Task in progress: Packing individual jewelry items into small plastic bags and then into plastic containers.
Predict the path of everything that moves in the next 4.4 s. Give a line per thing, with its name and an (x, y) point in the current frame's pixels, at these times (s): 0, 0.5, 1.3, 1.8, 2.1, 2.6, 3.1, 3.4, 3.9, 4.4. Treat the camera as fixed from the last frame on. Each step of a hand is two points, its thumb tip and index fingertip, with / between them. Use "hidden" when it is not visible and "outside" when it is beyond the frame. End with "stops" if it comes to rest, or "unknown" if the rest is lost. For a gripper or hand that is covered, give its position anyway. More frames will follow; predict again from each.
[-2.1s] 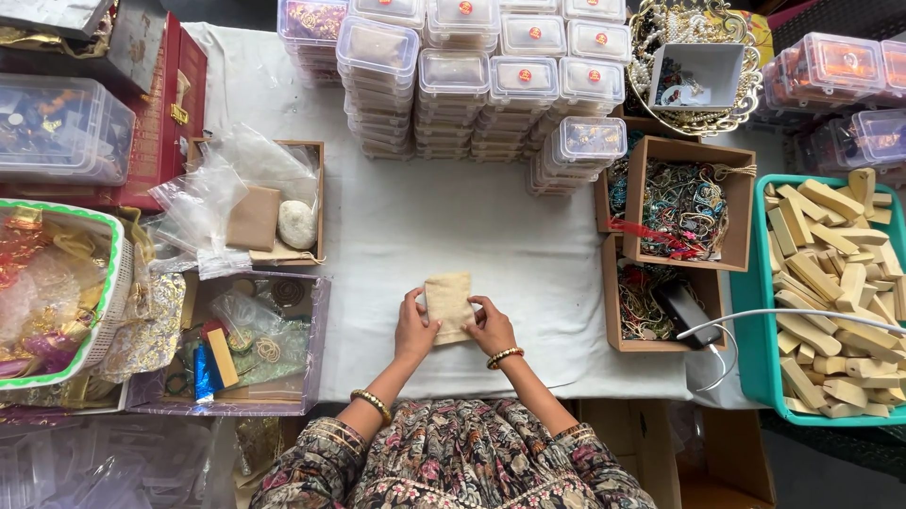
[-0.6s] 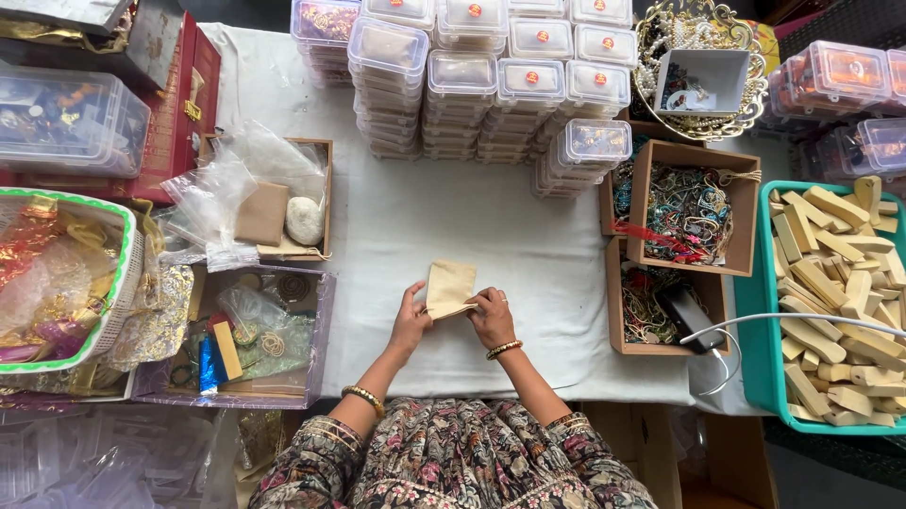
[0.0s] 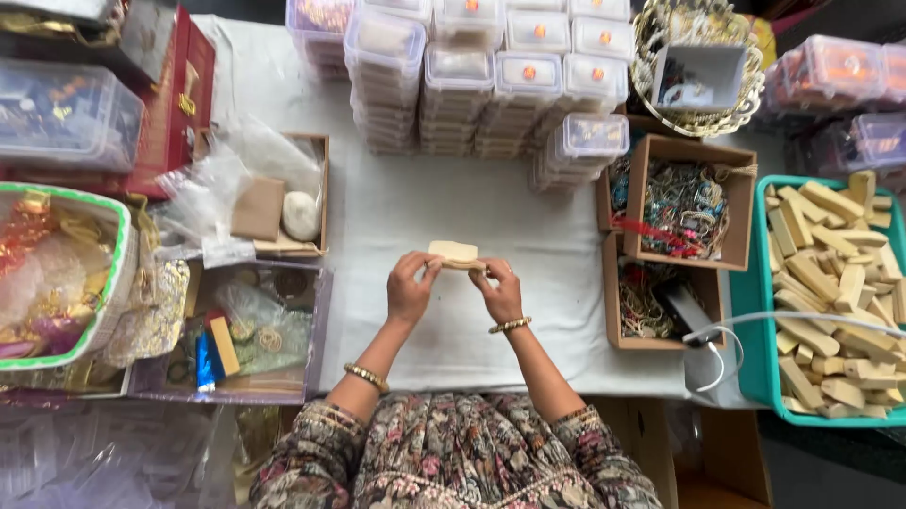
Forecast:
beige cloth pouch: (454, 254) (454, 261) (454, 286) (451, 287) (453, 275) (455, 279) (456, 286) (455, 291) (453, 292) (441, 300)
left hand: (439, 264)/(438, 258) (446, 277)/(442, 273) (441, 284)/(435, 273) (437, 290)/(435, 278) (433, 262)/(441, 274) (441, 277)/(448, 273) (445, 286)/(434, 266) (446, 292)/(439, 273) (440, 295)/(431, 270) (425, 304)/(400, 273)
right hand: (471, 270)/(472, 262) (475, 279)/(475, 277) (458, 285)/(473, 286) (453, 302)/(465, 287) (464, 282)/(468, 279) (462, 282)/(461, 272) (462, 288)/(462, 280) (463, 288)/(464, 283) (468, 283)/(458, 280) (446, 297)/(440, 294)

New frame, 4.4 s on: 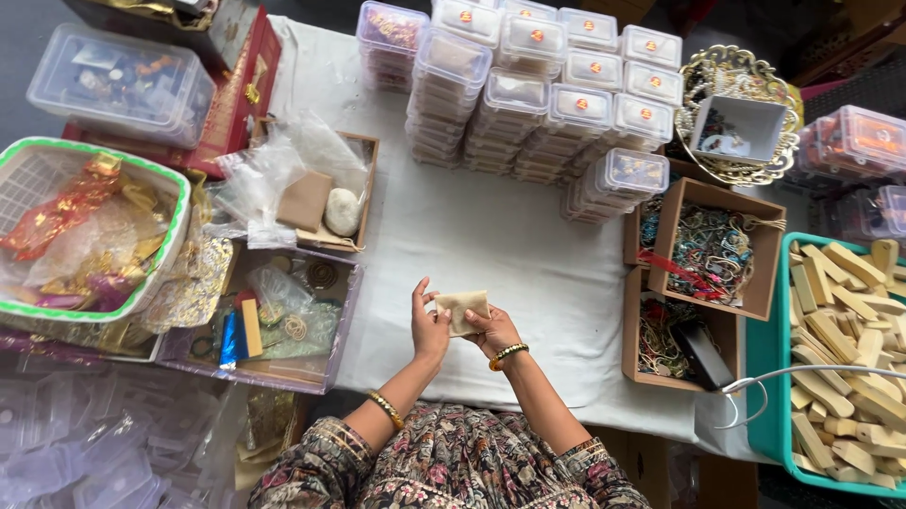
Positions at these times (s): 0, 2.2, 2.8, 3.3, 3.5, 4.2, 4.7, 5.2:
beige cloth pouch: (463, 311) (493, 314) (531, 309) (537, 294) (499, 284) (477, 301) (476, 293) (486, 293)
right hand: (468, 309)/(462, 305) (498, 311)/(497, 307) (536, 307)/(533, 303) (541, 300)/(540, 291) (509, 289)/(498, 275) (485, 299)/(480, 289) (485, 295)/(490, 271) (498, 302)/(495, 287)

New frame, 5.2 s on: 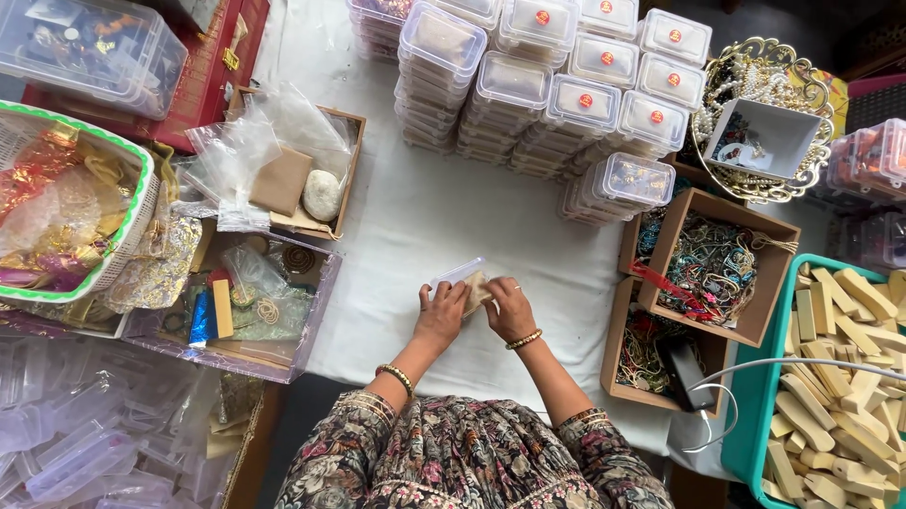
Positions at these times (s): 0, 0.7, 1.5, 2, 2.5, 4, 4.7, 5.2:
small clear plastic container: (462, 284) (463, 289) (480, 299) (482, 302) (483, 299) (643, 179) stops
left hand: (455, 309)/(467, 286) (461, 315)/(463, 313) (474, 329)/(480, 311) (470, 325)/(473, 290) (469, 320)/(475, 287) (421, 330)/(417, 294) (210, 411)/(188, 428) (228, 386)/(196, 387)
right hand: (484, 301)/(482, 286) (488, 297)/(481, 298) (516, 310)/(510, 297) (495, 311)/(481, 278) (494, 307)/(488, 275) (573, 264)/(571, 242) (462, 336)/(455, 308) (461, 316)/(456, 310)

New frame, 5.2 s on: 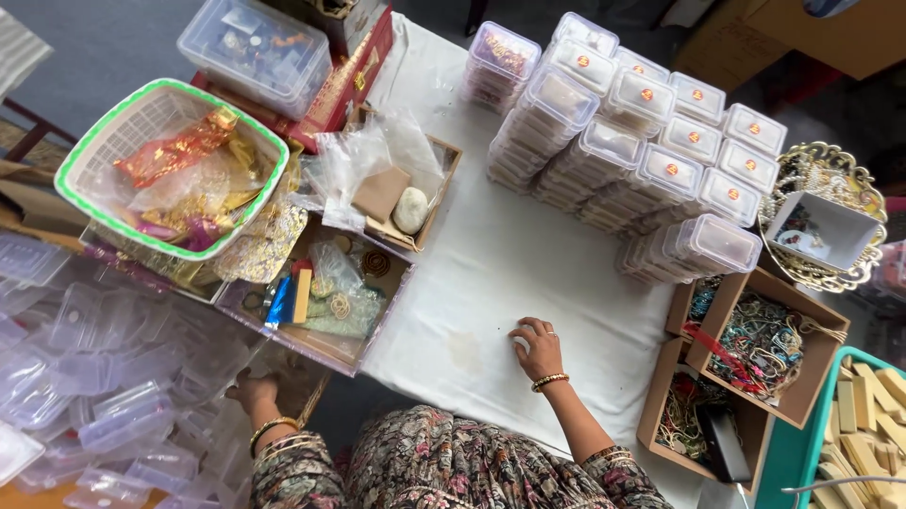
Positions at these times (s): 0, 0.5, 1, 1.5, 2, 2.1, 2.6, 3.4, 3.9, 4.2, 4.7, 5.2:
black bead necklace: hidden hidden hidden hidden hidden hidden (853, 347) (562, 329) (540, 344) (545, 346) (536, 342) (539, 349)
left hand: (275, 375)/(245, 371) (224, 378)/(213, 373) (253, 351)/(242, 342) (222, 327)/(218, 317) (450, 332)/(457, 330) (487, 346)/(495, 345) (554, 356)/(560, 355) (523, 312)/(527, 318) (533, 328)/(542, 323) (533, 325)/(548, 337) (536, 352)/(539, 337) (535, 358)/(538, 356)
right hand: (516, 344)/(512, 337) (514, 324)/(512, 323) (650, 310)/(645, 305) (715, 330)/(729, 323) (729, 302)/(736, 302) (736, 301)/(743, 306) (869, 320)/(874, 317) (597, 327)/(590, 315) (548, 343)/(544, 338) (552, 337)/(550, 337) (544, 343)/(546, 339) (543, 357)/(539, 336)

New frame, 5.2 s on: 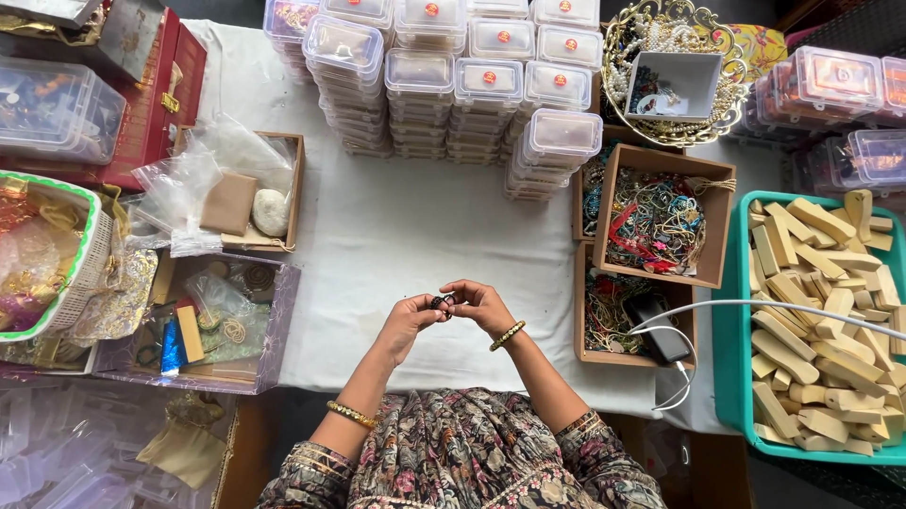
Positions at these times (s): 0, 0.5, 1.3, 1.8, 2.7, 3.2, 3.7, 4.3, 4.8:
black bead necklace: (443, 303) (446, 301) (451, 296) (458, 298) (475, 304) (473, 298) (467, 294) (469, 285) (477, 296)
left hand: (440, 312)/(443, 310) (442, 307)/(443, 288) (441, 298)/(446, 285) (452, 299)/(456, 292) (466, 300)/(468, 278) (467, 319)/(462, 277) (401, 303)/(389, 268) (167, 319)/(146, 306) (172, 411)/(159, 410)
right hand: (450, 309)/(442, 290) (457, 313)/(460, 308) (462, 295)/(460, 286) (462, 298)/(459, 285) (486, 279)/(460, 280) (496, 269)/(455, 268) (467, 284)/(457, 275) (469, 273)/(463, 266) (475, 283)/(470, 277)

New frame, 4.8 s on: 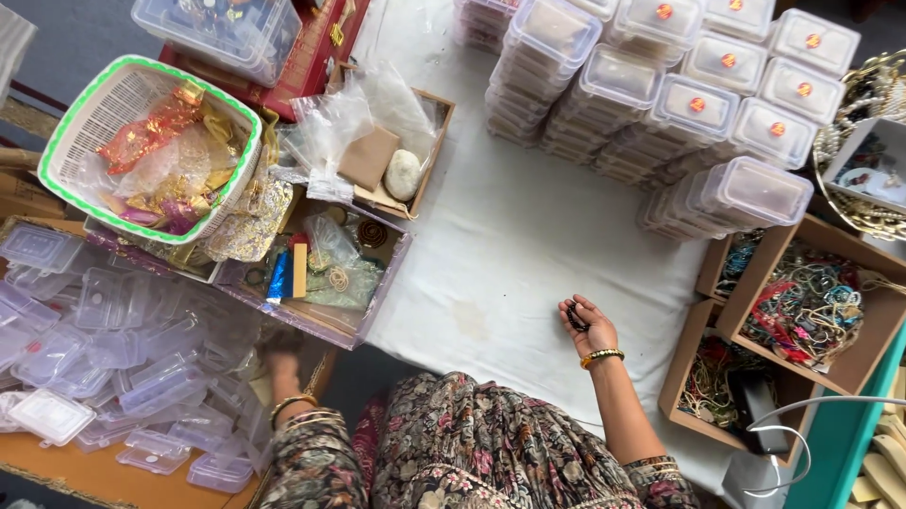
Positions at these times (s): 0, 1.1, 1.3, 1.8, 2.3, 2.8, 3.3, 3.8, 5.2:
beige cloth pouch: (259, 382) (325, 252) (508, 257) (462, 310) (298, 248) (255, 269) stops
gold patterned organza pouch: (251, 223) (251, 223) (251, 223) (251, 223) (251, 223) (252, 199) (387, 167) (527, 266) (518, 256)
left hand: (258, 328)/(247, 323) (284, 273)/(283, 262) (464, 278)/(474, 276) (437, 303)/(458, 284) (259, 273)/(268, 251) (286, 202)/(281, 177) (398, 237)/(409, 209) (497, 294)/(504, 286) (374, 145)/(371, 125)
right hand: (580, 304)/(573, 295) (571, 303)/(564, 295) (581, 309)/(574, 300) (594, 316)/(588, 307) (574, 298)/(568, 290) (568, 292)/(563, 284) (568, 293)/(563, 284) (597, 304)/(592, 295) (596, 312)/(592, 304)

